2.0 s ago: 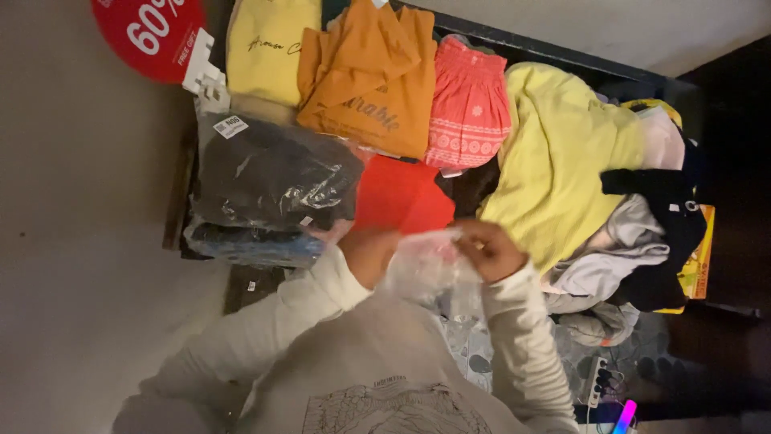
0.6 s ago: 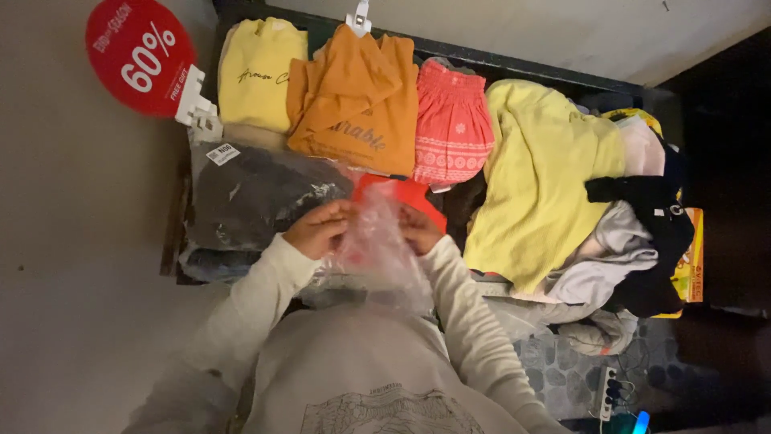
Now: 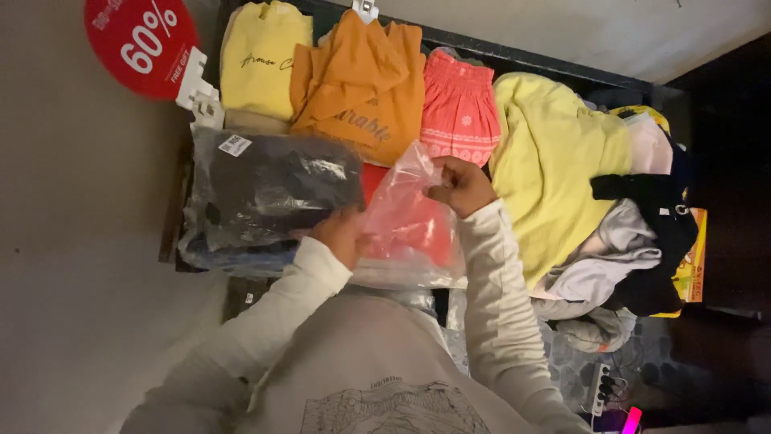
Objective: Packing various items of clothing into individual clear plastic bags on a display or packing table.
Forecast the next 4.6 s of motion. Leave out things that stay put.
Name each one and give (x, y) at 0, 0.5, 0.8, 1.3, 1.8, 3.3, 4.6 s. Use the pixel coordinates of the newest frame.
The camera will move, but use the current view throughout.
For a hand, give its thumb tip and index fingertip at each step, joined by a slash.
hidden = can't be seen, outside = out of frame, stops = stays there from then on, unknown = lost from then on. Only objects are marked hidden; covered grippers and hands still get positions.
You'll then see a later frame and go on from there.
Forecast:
left hand: (379, 241)/(357, 207) (299, 216)/(291, 182) (398, 271)/(407, 254) (377, 255)/(388, 231) (398, 250)/(392, 247) (394, 202)/(395, 211) (386, 186)/(379, 170)
right hand: (429, 194)/(431, 167) (429, 196)/(430, 172) (416, 187)/(421, 156) (451, 210)/(451, 229) (437, 230)/(452, 221) (504, 236)/(521, 229) (480, 205)/(475, 214)

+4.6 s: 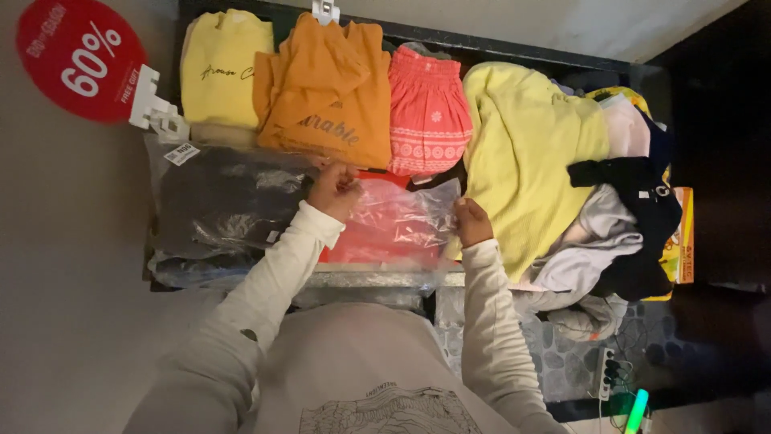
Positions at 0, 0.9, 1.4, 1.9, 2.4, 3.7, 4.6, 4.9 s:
clear plastic bag: (395, 224) (379, 224) (376, 219) (374, 221) (380, 225) (378, 226) (374, 217) (374, 214)
pink patterned garment: (429, 113) (429, 113) (429, 113) (429, 113) (426, 106) (391, 219) (425, 218) (405, 239)
left hand: (362, 189)/(354, 174) (368, 224)/(360, 201) (366, 235)/(359, 209) (390, 224)/(392, 204) (364, 251)/(361, 214) (367, 213)/(357, 207) (373, 244)/(365, 250) (375, 234)/(376, 223)
right hand: (461, 201)/(457, 210) (390, 232)/(394, 211) (391, 221)/(397, 203) (407, 146)/(444, 122) (422, 138)/(434, 121) (358, 245)/(389, 202) (433, 226)/(436, 198) (425, 255)/(428, 221)

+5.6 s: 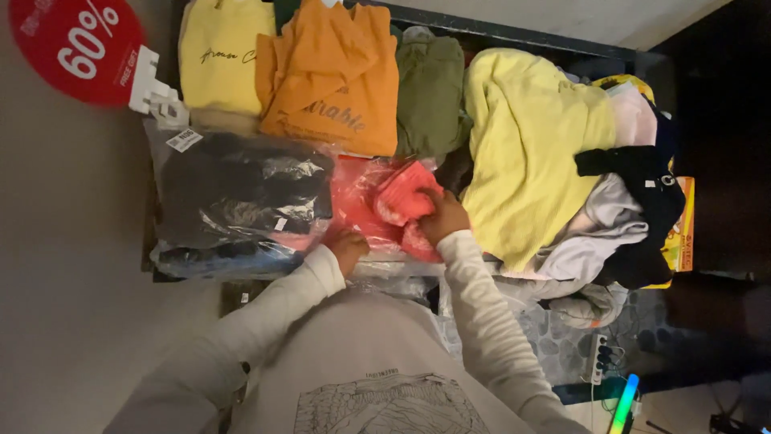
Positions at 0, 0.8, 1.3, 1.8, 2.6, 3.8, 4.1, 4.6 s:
clear plastic bag: (373, 210) (389, 214) (386, 220) (386, 217) (383, 211) stops
pink patterned garment: (410, 205) (399, 215) (393, 220) (387, 207) (384, 205) stops
left hand: (363, 257)/(373, 243) (405, 274)/(431, 242) (363, 256)/(371, 233) (363, 284)/(377, 276) (376, 268)/(366, 274) (381, 249)/(362, 188) (383, 249)/(358, 188) (384, 248)/(353, 185)
right hand: (422, 218)/(419, 190) (412, 243)/(428, 223) (386, 244)/(404, 218) (364, 220)/(383, 190) (412, 212)/(396, 194) (369, 220)/(392, 184) (374, 218)/(400, 183) (369, 211)/(386, 175)

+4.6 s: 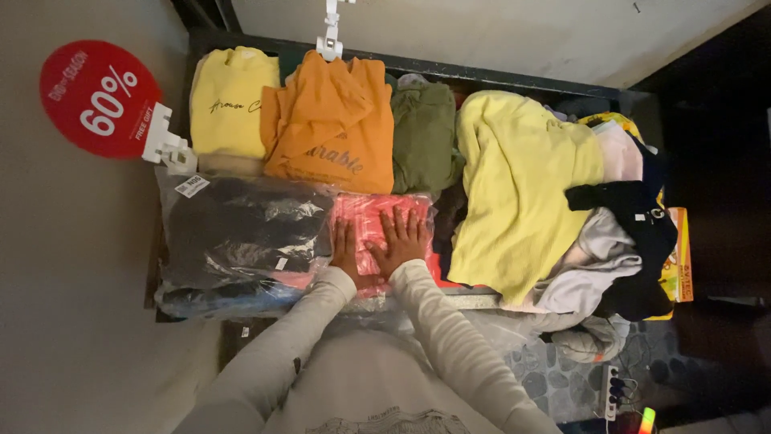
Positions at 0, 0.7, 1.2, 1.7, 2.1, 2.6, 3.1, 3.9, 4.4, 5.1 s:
clear plastic bag: (378, 242) (404, 250) (377, 251) (384, 246) (384, 244) (380, 245) (379, 247) (384, 246) stops
pink patterned garment: (378, 237) (404, 246) (377, 244) (384, 242) (384, 240) (379, 240) (379, 241) (384, 241) stops
left hand: (383, 281)/(352, 219) (394, 271)/(387, 233) (367, 260)/(354, 238) (385, 266)/(371, 226) (375, 290)/(354, 237) (373, 296)/(367, 240) (358, 329)/(355, 321) (362, 292)/(357, 266) (351, 271)/(351, 273) (344, 296)/(341, 291)
right hand: (368, 244)/(385, 210) (414, 244)/(434, 249) (403, 238)/(414, 218) (404, 226)/(435, 212) (378, 252)/(406, 220) (387, 248)/(411, 215) (393, 274)/(393, 258) (394, 312)/(405, 311) (409, 312)/(404, 297) (417, 309)/(412, 303)

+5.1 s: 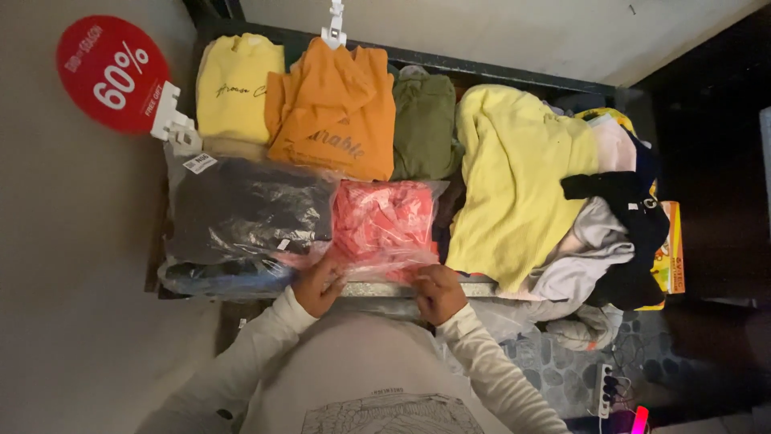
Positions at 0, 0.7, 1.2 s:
left hand: (344, 279)/(341, 274) (327, 266)/(326, 249) (330, 272)/(342, 260)
right hand: (415, 294)/(410, 288) (433, 285)/(424, 282) (428, 267)/(425, 264)

